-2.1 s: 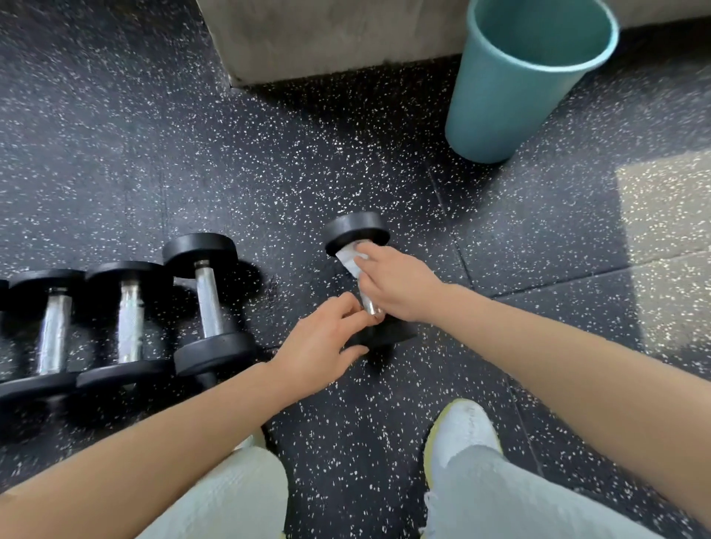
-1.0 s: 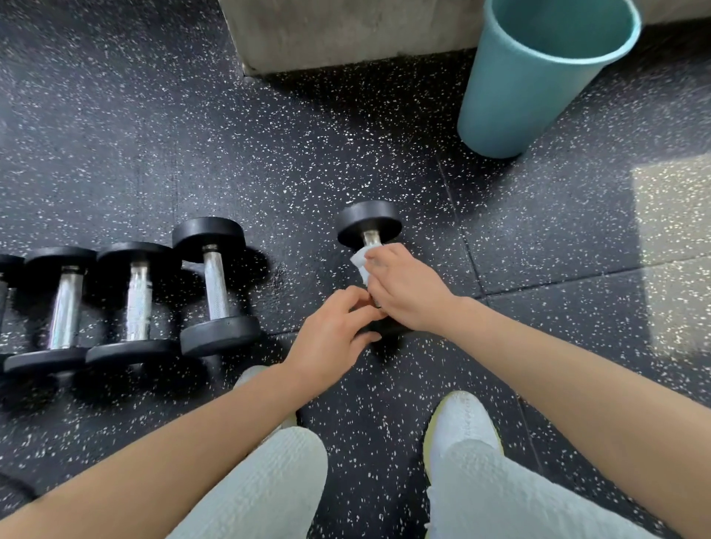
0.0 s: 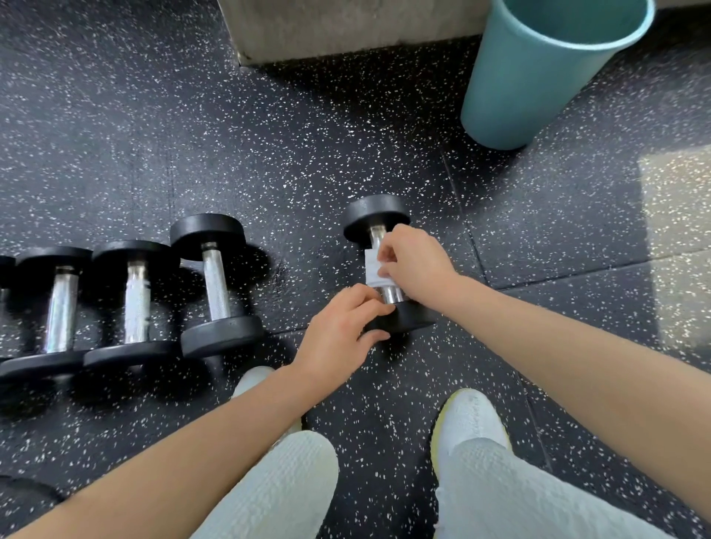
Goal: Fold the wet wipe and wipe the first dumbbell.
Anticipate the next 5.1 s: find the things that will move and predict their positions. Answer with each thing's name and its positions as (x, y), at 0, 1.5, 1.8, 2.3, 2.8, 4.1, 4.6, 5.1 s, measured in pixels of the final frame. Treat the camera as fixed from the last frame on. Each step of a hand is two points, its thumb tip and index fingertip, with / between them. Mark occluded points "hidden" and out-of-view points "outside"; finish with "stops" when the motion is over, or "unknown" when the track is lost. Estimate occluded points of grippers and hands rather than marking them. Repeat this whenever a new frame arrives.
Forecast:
white wet wipe: (375, 268) (383, 250) (394, 271) (395, 262) (396, 263) (400, 252) (408, 263) (405, 250)
black dumbbell with chrome handle: (386, 266) (397, 265) (394, 263) (402, 263) (401, 262) (412, 261) (416, 260) (418, 259)
left hand: (386, 332)/(387, 307) (403, 327)/(405, 300) (398, 330)/(396, 307) (395, 333)/(409, 304) (393, 332)/(403, 304) (402, 329)/(403, 304) (407, 326)/(410, 299) (413, 325)/(418, 299)
right hand: (381, 270)/(384, 264) (390, 249)/(390, 250) (410, 292)/(417, 300) (405, 288)/(408, 284) (405, 285)/(407, 282) (416, 268)/(418, 271) (425, 272)/(426, 279) (426, 263)/(429, 278)

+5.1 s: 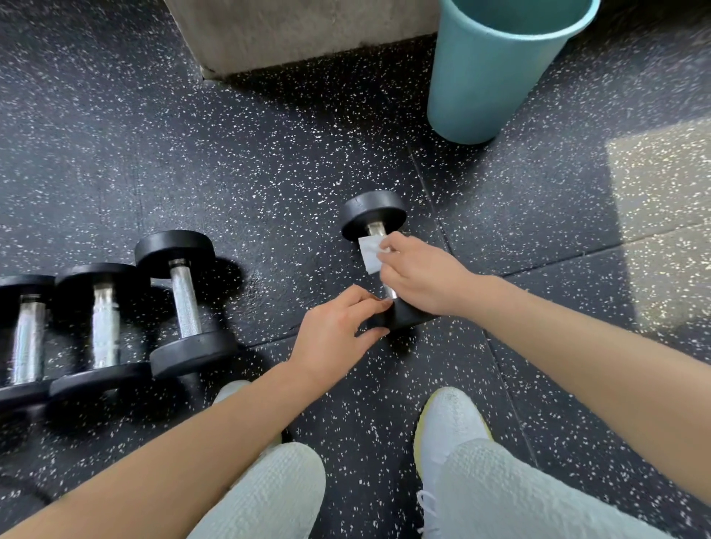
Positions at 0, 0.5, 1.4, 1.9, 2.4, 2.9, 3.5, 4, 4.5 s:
white wet wipe: (371, 252) (370, 244) (402, 250) (388, 249) (391, 253) (395, 258) (402, 262) (403, 270) (407, 264)
black dumbbell with chrome handle: (384, 261) (389, 260) (393, 259) (391, 259) (396, 258) (400, 257) (404, 257) (408, 255) (415, 254)
left hand: (384, 328)/(387, 301) (389, 327)/(398, 298) (383, 325)/(390, 310) (381, 330)/(390, 312) (387, 332)/(397, 309) (392, 334)/(404, 307) (400, 338)/(409, 303) (402, 337)/(416, 301) (402, 345)/(424, 307)
right hand: (392, 264)/(399, 279) (383, 259)/(385, 249) (408, 272)/(404, 267) (399, 276)/(400, 273) (412, 284)/(419, 284) (420, 291)/(429, 294) (416, 270)/(413, 268) (418, 270)/(426, 299) (421, 257)/(427, 289)

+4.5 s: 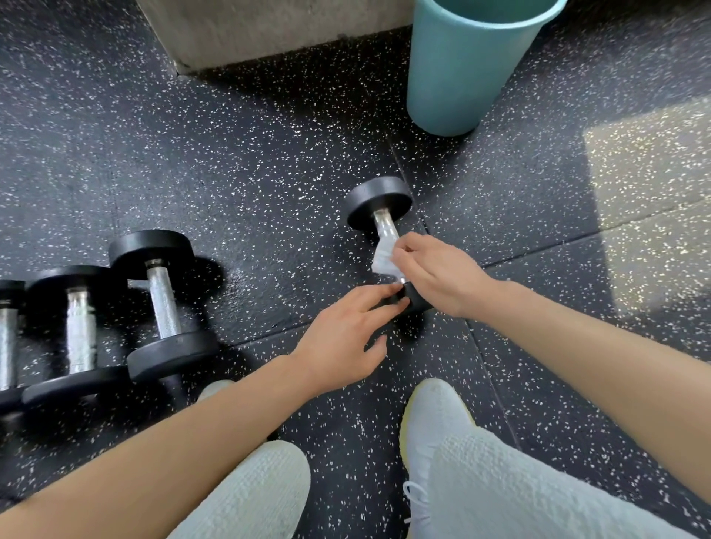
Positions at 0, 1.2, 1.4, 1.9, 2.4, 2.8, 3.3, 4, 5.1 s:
white wet wipe: (386, 257) (381, 223) (394, 245) (397, 239) (398, 236) (390, 220) (397, 230) (413, 259) (425, 233)
black dumbbell with chrome handle: (393, 247) (401, 243) (403, 242) (406, 241) (407, 239) (409, 240) (411, 239) (414, 238) (431, 231)
left hand: (383, 338)/(403, 299) (388, 340)/(410, 300) (389, 341)/(412, 302) (391, 347)/(418, 301) (395, 344)/(423, 299) (397, 349)/(424, 298) (394, 350)/(419, 296) (399, 347)/(423, 293) (428, 355)/(445, 291)
right hand: (399, 249)/(406, 281) (391, 231)/(398, 252) (408, 257)/(416, 283) (407, 254)/(414, 271) (410, 251)/(416, 265) (401, 235)/(413, 254) (409, 243)/(418, 266) (431, 258)/(437, 286) (445, 251)/(444, 267)

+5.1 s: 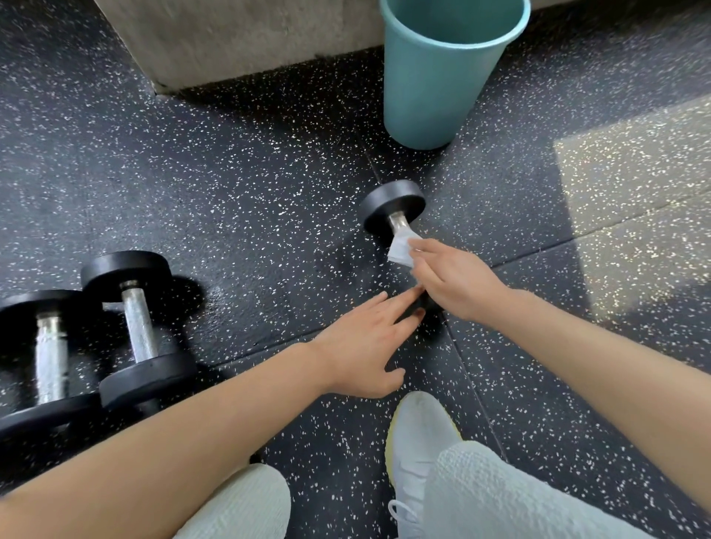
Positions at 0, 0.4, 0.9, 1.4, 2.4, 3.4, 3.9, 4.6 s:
white wet wipe: (402, 247) (403, 241) (408, 236) (416, 237) (437, 239) (434, 224) (450, 262) (448, 237)
black dumbbell with chrome handle: (408, 244) (413, 243) (417, 242) (420, 242) (438, 239) stops
left hand: (408, 369)/(423, 304) (407, 363)/(420, 306) (412, 364)/(430, 317) (406, 363)/(417, 335) (433, 352)/(448, 327) (431, 359)/(446, 333) (429, 364)/(444, 337) (425, 355)/(443, 331)
right hand: (421, 264)/(423, 279) (419, 257)/(419, 267) (426, 254)/(424, 260) (433, 256)/(435, 273) (455, 247)/(464, 273) (439, 237)/(448, 257) (462, 258)/(473, 287) (467, 239)/(453, 235)

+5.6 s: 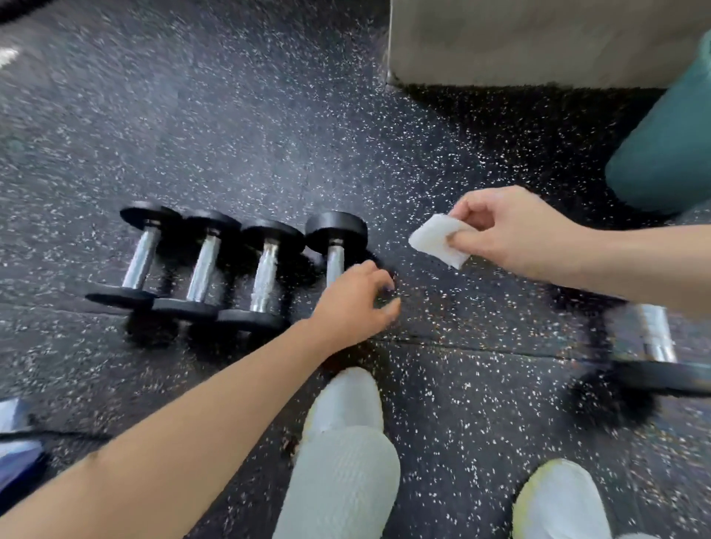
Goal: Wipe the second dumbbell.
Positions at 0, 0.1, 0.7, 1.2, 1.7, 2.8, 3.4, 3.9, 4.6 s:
white wet wipe: (440, 239) (392, 234) (320, 263) (321, 259) (317, 257) (319, 268) (319, 253) (318, 266) (320, 302)
left hand: (400, 301)/(392, 293) (377, 293)/(367, 290) (339, 333)/(312, 320) (326, 346)/(311, 319) (324, 346)/(299, 328) (327, 343)/(311, 324) stops
right hand: (451, 238)/(449, 240) (404, 230)/(400, 233) (340, 268)/(335, 263) (346, 272)/(332, 262) (327, 265)/(337, 267) (335, 266)/(332, 271) (337, 256)/(334, 259) (328, 263)/(331, 267) (333, 307)/(328, 309)

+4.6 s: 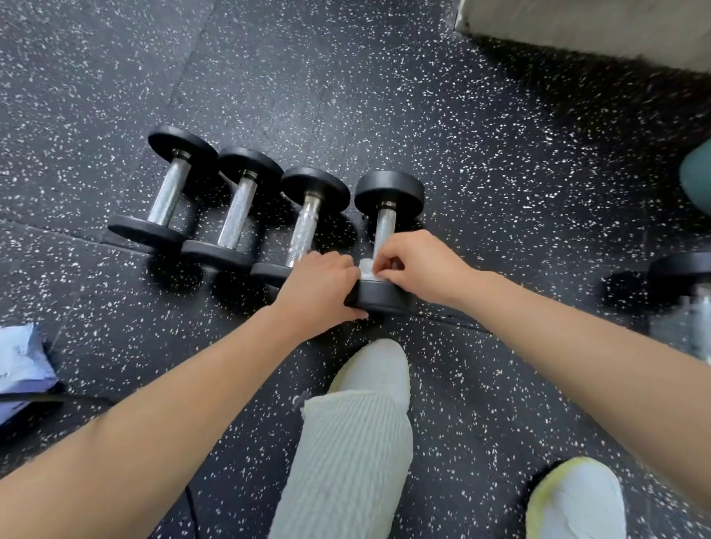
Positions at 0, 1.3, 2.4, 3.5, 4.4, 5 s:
white wet wipe: (369, 269) (382, 269) (386, 251) (398, 220) (399, 237) (400, 256)
black dumbbell with chrome handle: (384, 241) (396, 241) (400, 245) (405, 248) (411, 247) (416, 247)
left hand: (371, 314)/(350, 286) (396, 314)/(365, 287) (401, 312)/(373, 288) (402, 314)/(384, 288) (390, 315)/(399, 285) (390, 312)/(409, 283)
right hand: (382, 276)/(377, 277) (394, 274)/(388, 274) (399, 250)/(395, 254) (418, 224)/(416, 227) (410, 231)/(406, 230) (407, 257)/(403, 258)

